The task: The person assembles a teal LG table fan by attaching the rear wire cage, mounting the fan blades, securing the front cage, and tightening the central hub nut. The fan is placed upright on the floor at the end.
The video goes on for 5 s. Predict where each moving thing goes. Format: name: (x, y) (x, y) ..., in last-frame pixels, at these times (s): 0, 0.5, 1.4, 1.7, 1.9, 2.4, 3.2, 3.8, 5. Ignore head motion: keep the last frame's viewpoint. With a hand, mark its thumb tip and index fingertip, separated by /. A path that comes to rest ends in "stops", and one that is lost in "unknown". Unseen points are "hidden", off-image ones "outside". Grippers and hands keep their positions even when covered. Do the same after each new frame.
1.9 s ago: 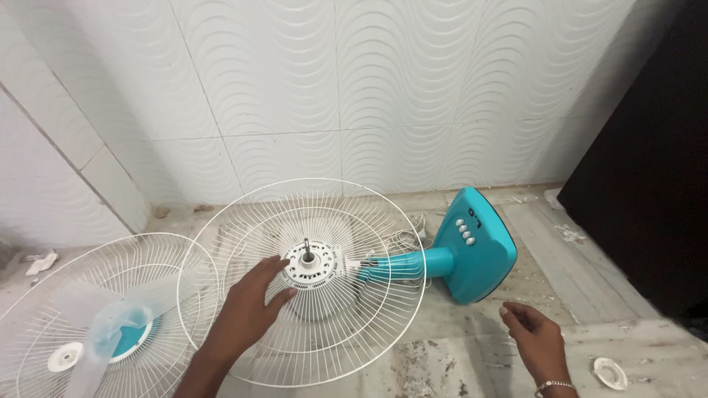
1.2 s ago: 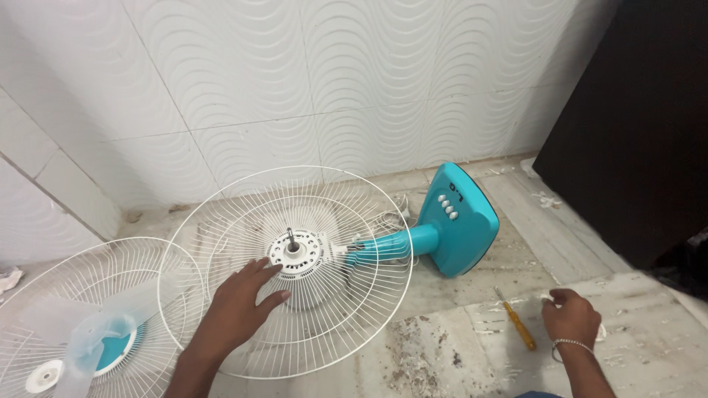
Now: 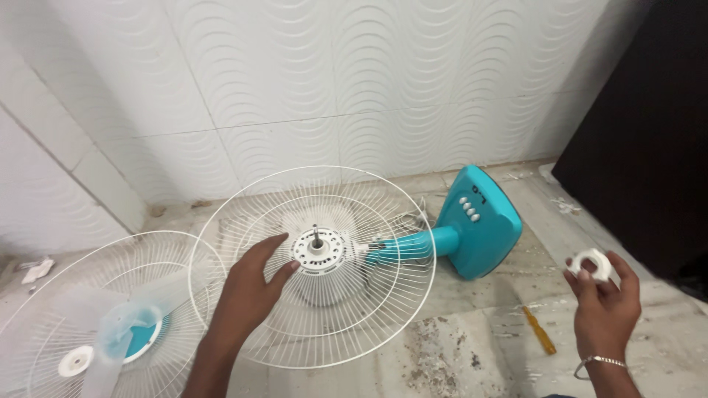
white plastic ring nut: (591, 265) (503, 199) (372, 264) (349, 255) (298, 227) (317, 233) (319, 243) stops
left hand: (298, 263)/(284, 237) (334, 253)/(322, 219) (379, 294)/(363, 246) (365, 281)/(342, 241) (318, 244)/(290, 217) (336, 250)/(312, 224) (334, 259)/(315, 234) (319, 257)/(323, 234) (317, 259)/(315, 232)
right hand: (584, 274)/(606, 255) (507, 215)/(514, 196) (385, 276)/(384, 260) (389, 282)/(384, 260) (429, 247)/(436, 224) (415, 260)/(426, 231) stops

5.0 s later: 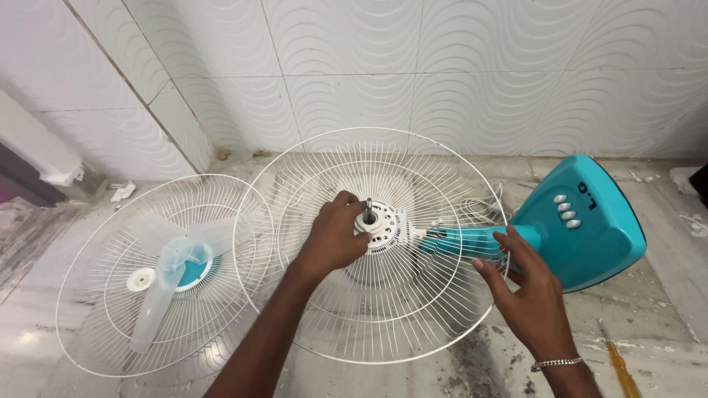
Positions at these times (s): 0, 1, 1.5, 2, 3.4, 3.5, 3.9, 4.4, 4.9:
teal table fan with rear wire cage: (452, 241) (462, 248) stops
left hand: (365, 237)/(367, 207) (401, 234)/(367, 223) (382, 237)/(360, 212) (361, 232)/(368, 206) (373, 230)/(341, 207) (385, 239)/(348, 216) (382, 233)/(364, 213) (369, 241)/(371, 197) (395, 237)/(358, 221)
right hand: (477, 264)/(495, 233) (481, 263)/(495, 237) (491, 261)/(505, 233) (494, 259)/(506, 234) stops

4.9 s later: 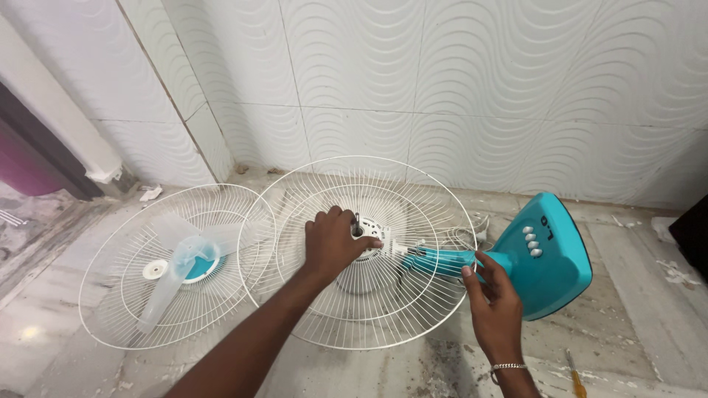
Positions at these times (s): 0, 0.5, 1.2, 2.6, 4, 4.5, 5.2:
left hand: (382, 249)/(352, 233) (361, 256)/(362, 228) (387, 245)/(358, 234) (367, 251)/(367, 227) (374, 253)/(354, 220) (384, 239)/(359, 232) (368, 257)/(339, 225)

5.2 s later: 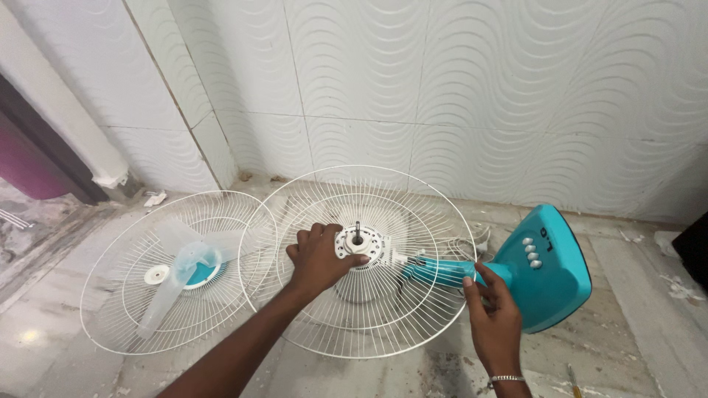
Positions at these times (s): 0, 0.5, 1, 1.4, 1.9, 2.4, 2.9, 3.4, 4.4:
left hand: (368, 265)/(340, 232) (369, 261)/(356, 237) (362, 254)/(339, 211) (370, 259)/(343, 243) (359, 265)/(355, 236) (361, 265)/(354, 229) (357, 277)/(347, 229) (356, 266)/(348, 234) (357, 255)/(351, 229)
right hand: (468, 282)/(478, 267) (468, 283)/(478, 266) (469, 281)/(480, 266) (502, 263)/(529, 242) (545, 263)/(578, 247) (537, 269)/(583, 253) (538, 282)/(589, 262) (534, 290)/(589, 265) (534, 288)/(580, 264)

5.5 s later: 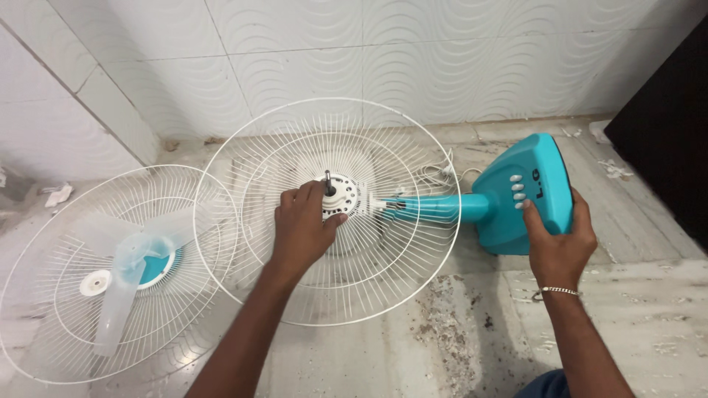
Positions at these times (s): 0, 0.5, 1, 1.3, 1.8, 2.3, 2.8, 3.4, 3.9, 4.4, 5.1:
left hand: (345, 219)/(328, 189) (350, 209)/(315, 191) (347, 203)/(318, 188) (348, 203)/(320, 186) (352, 204)/(323, 188) (343, 214)/(309, 167) (360, 203)/(319, 187) (350, 218)/(334, 180) (356, 218)/(315, 195) (322, 220)/(336, 191) (352, 211)/(312, 197)

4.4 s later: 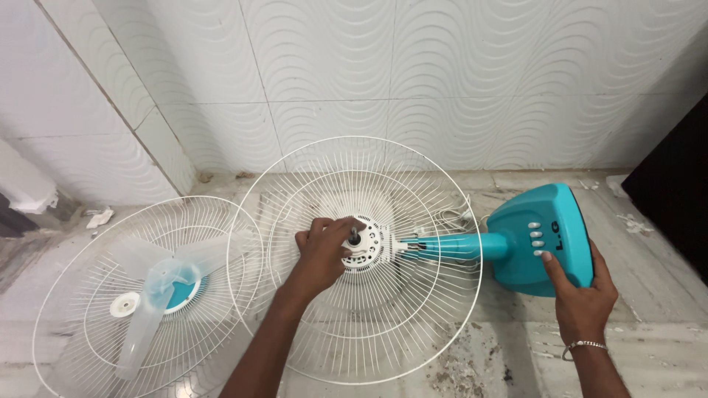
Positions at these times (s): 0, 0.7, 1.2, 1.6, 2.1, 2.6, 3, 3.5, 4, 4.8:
left hand: (346, 257)/(361, 230) (376, 250)/(338, 234) (360, 256)/(358, 227) (375, 249)/(338, 220) (362, 254)/(359, 229) (363, 239)/(323, 218) (379, 243)/(343, 232) (361, 257)/(354, 219) (367, 251)/(337, 232) (379, 250)/(341, 230)

